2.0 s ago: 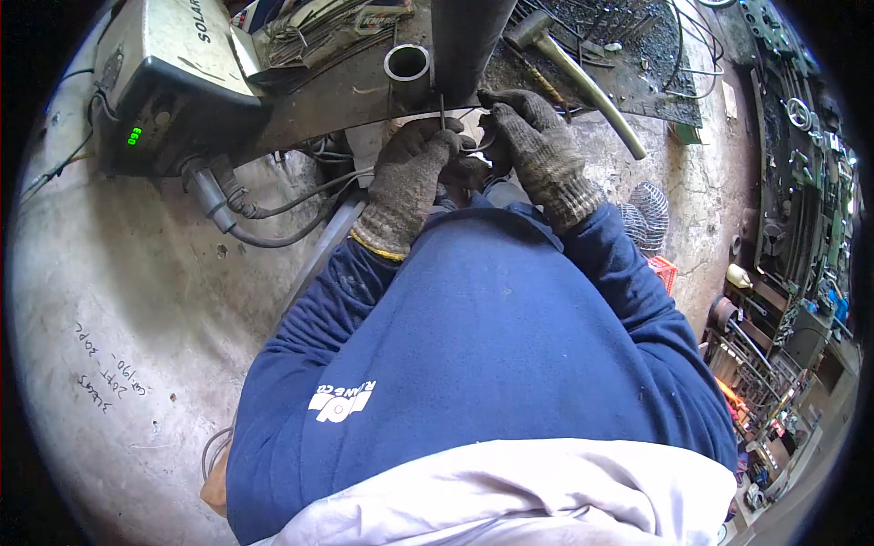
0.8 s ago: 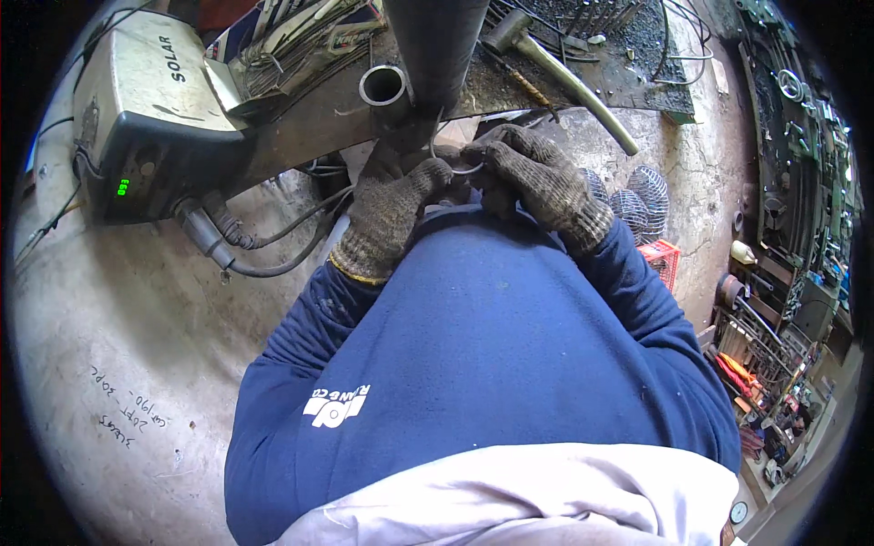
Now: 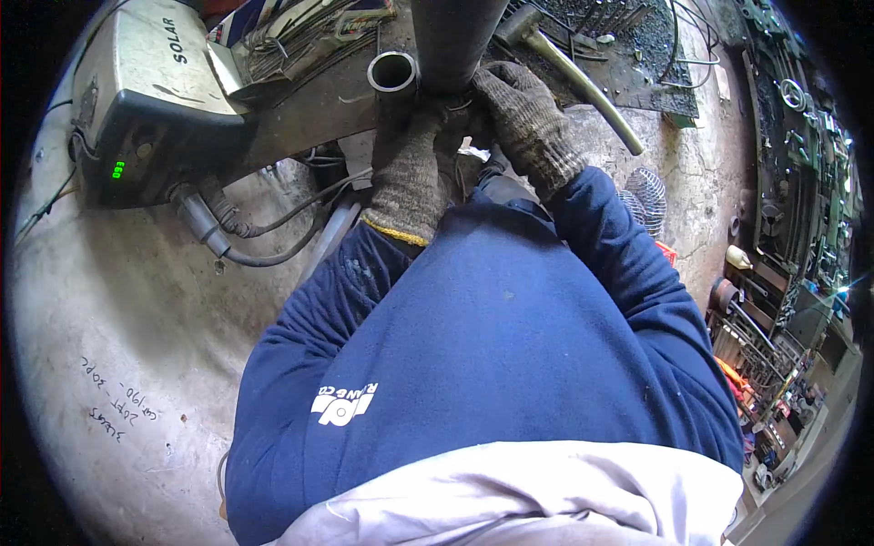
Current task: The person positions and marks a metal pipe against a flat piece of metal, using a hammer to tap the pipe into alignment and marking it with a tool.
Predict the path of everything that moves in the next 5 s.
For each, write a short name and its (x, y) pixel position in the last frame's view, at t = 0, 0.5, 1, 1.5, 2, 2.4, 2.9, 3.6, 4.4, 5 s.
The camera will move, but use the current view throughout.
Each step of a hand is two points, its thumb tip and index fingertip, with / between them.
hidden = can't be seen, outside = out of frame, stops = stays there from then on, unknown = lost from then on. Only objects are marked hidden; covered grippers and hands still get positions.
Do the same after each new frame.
metal-handled hammer: (576, 75) (576, 75) (576, 75) (576, 75) (576, 75) (576, 75) (576, 75) (572, 77) (539, 154) (523, 157)
thin bent metal rod: (451, 109) (457, 95) stops
left hand: (437, 107)/(438, 88) (447, 103)/(386, 58) (444, 97)/(395, 64) (452, 106)/(401, 65) unknown
right hand: (474, 77)/(468, 89) (471, 67)/(465, 79) (474, 67)/(465, 62) (469, 58)/(461, 64) (470, 57)/(463, 61) (465, 62)/(462, 63) (466, 59)/(459, 67) (545, 63)/(557, 45) (542, 85)/(518, 90) (530, 92)/(513, 95)

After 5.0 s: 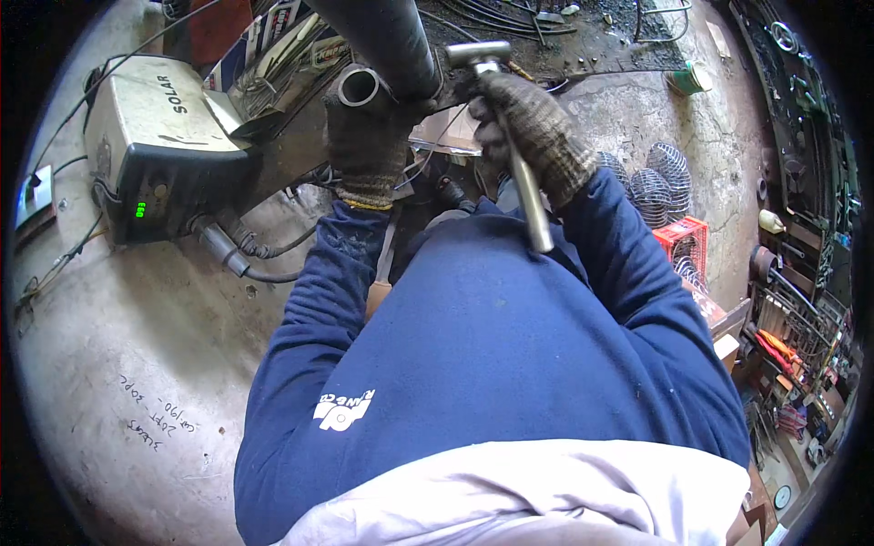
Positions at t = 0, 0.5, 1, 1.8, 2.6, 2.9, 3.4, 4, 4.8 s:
metal-handled hammer: (511, 143) (537, 132) (536, 126) (545, 109) (535, 52) stops
thin bent metal rod: (437, 93) (436, 91) (436, 91) (437, 93) (433, 109) (433, 106) (430, 109) (445, 152) (564, 71)
left hand: (426, 106)/(393, 80) (426, 105)/(392, 78) (426, 104)/(394, 76) (435, 105)/(387, 80) (414, 120)/(382, 107) (419, 113)/(419, 98) (427, 111)/(434, 100) (428, 143)/(428, 139) (563, 76)/(549, 43)
right hand: (504, 78)/(491, 86) (509, 65)/(494, 73) (507, 58)/(492, 70) (509, 48)/(506, 50) (444, 70)/(438, 72) (456, 84)/(445, 75) (446, 84)/(444, 64) (463, 150)/(464, 129) (576, 92)/(557, 105)

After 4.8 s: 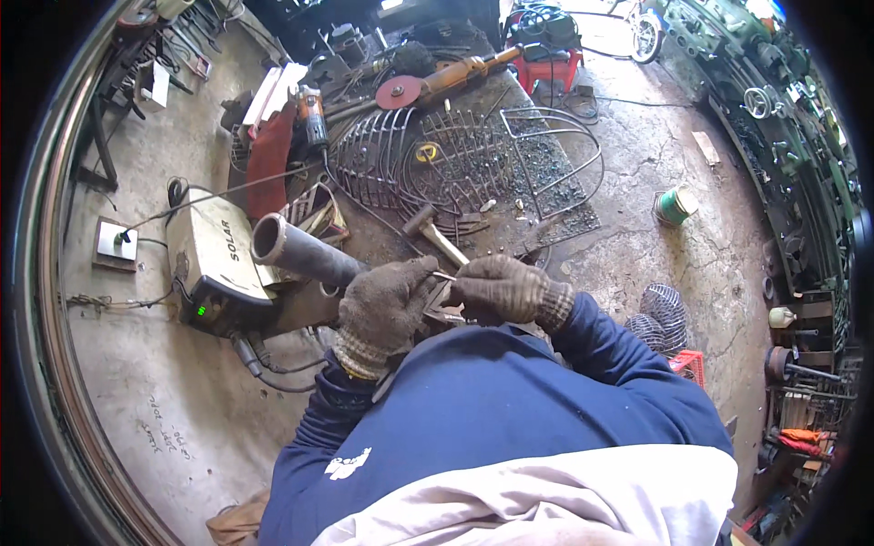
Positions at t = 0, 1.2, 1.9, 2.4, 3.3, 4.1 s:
thin bent metal rod: (444, 276) (470, 209) (297, 273) hidden hidden (270, 255)
left hand: (434, 283)/(429, 258) (442, 257)/(451, 235) (285, 311)/(284, 291) (273, 248)/(266, 245) (322, 219)/(328, 208) (357, 299)/(354, 293)
right hand: (453, 289)/(451, 297) (496, 273)/(483, 260) (471, 256)/(462, 260) (455, 264)/(454, 255) stops

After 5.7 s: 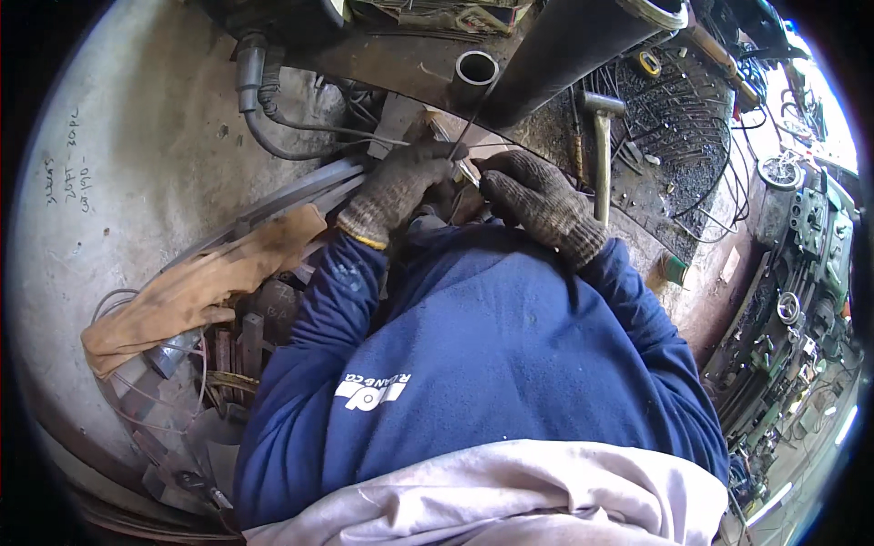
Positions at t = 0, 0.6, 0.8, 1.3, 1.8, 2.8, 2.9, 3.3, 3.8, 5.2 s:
thin metal rod: (464, 134) (480, 136) (485, 130) (483, 133) (480, 137) (483, 126) (484, 123) (474, 123) (479, 127) (491, 136)
left hand: (447, 168)/(462, 157) (461, 164)/(473, 141) (457, 164)/(468, 141) (489, 80)/(496, 71) (505, 94)/(515, 90) (466, 125)/(475, 60) (467, 130)/(480, 69) (473, 126)/(474, 82) (477, 122)/(481, 80) (487, 123)/(477, 68)
right hand: (490, 177)/(485, 173) (478, 152)/(466, 164) (478, 169)/(467, 163) (466, 164)/(468, 154) (458, 166)/(450, 161) (463, 161)/(459, 149) (465, 158)/(459, 149) (459, 157)/(452, 158) (458, 162)/(451, 162) (478, 165)/(469, 167)

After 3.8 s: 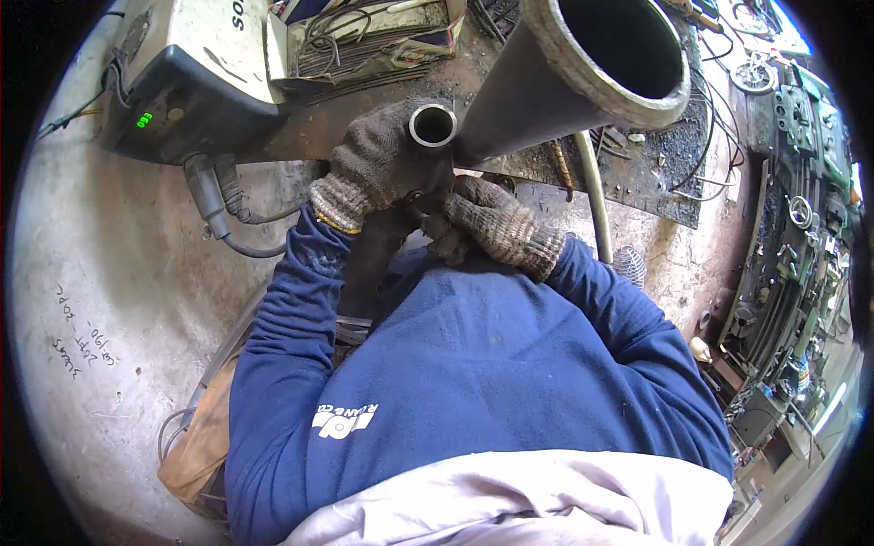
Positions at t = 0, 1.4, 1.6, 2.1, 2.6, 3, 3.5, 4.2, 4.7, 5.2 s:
thin metal rod: (453, 164) (469, 171) (473, 176) (471, 170) (469, 172) hidden hidden hidden (490, 158) hidden
left hand: (450, 164)/(440, 116) (461, 160)/(431, 106) (465, 163)/(440, 107) (486, 188)/(432, 91) (497, 172)/(447, 114) (495, 176)/(451, 114) (464, 177)/(456, 128) (459, 182)/(451, 135) (470, 170)/(458, 122) (483, 167)/(450, 113)
right hand: (445, 205)/(438, 203) (466, 206)/(457, 207) (463, 208)/(470, 199) (482, 197)/(478, 152) (504, 192)/(481, 151) (549, 163)/(547, 106) (571, 155)/(551, 94) (551, 90)/(510, 63) (596, 171)/(615, 137) (572, 123)/(551, 85)

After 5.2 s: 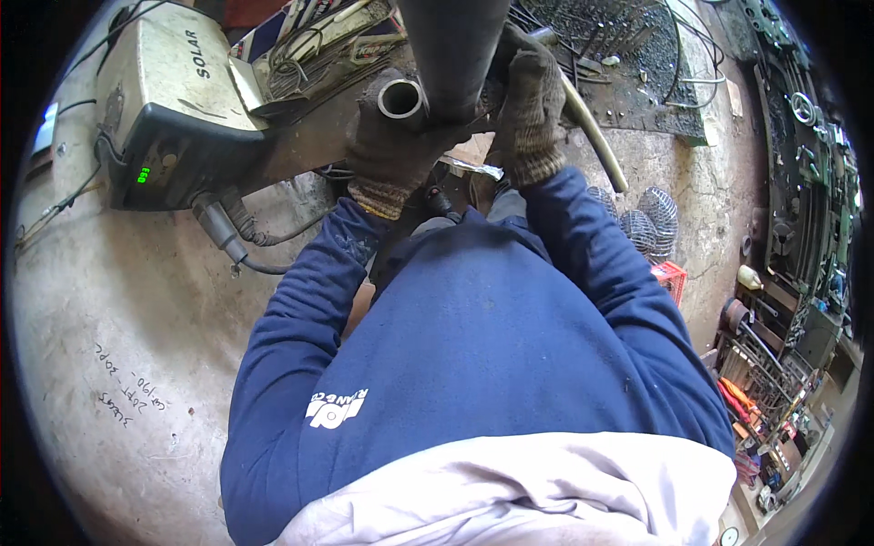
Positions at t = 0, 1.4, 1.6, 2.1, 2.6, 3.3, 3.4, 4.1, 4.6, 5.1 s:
left hand: (470, 130)/(422, 91) (458, 125)/(430, 88) (449, 121)/(413, 92) (456, 135)/(417, 84) (459, 137)/(419, 90) (463, 143)/(417, 91) (467, 148)/(420, 94) (418, 117)/(404, 82) (423, 109)/(395, 74) (427, 122)/(392, 88)
right hand: (531, 57)/(503, 33) (486, 90)/(494, 73) (496, 91)/(514, 71) (479, 97)/(469, 103) (482, 101)/(476, 104) (486, 31)/(478, 13) (490, 25)/(475, 12) (481, 89)/(497, 61) (451, 94)/(450, 84) (473, 79)/(478, 58)

